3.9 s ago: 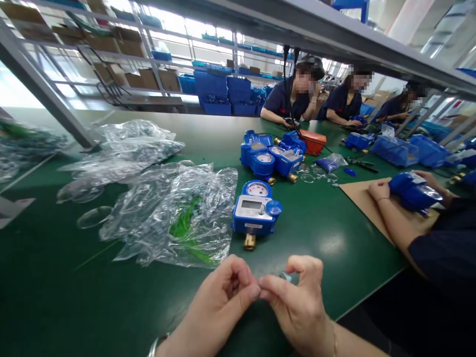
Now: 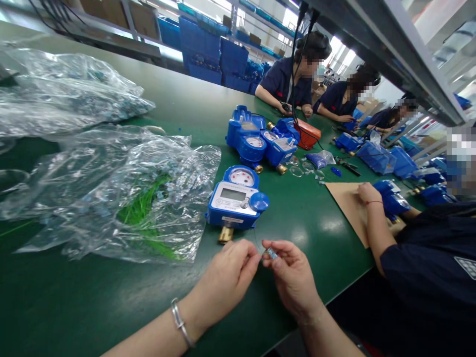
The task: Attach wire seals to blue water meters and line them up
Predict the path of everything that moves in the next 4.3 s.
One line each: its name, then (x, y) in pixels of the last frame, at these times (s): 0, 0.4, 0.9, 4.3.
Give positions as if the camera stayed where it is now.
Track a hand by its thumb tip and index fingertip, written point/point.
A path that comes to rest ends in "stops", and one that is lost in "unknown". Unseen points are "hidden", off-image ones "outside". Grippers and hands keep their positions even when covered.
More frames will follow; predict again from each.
small light-blue seal with green wire: (271, 254) (270, 253) (266, 257) (244, 258)
left hand: (256, 259)/(255, 266) (256, 258)/(255, 266) (256, 260)/(256, 269) (246, 241)/(247, 261)
right hand: (274, 263)/(275, 248) (270, 265)/(273, 248) (264, 270)/(270, 245) (250, 262)/(244, 260)

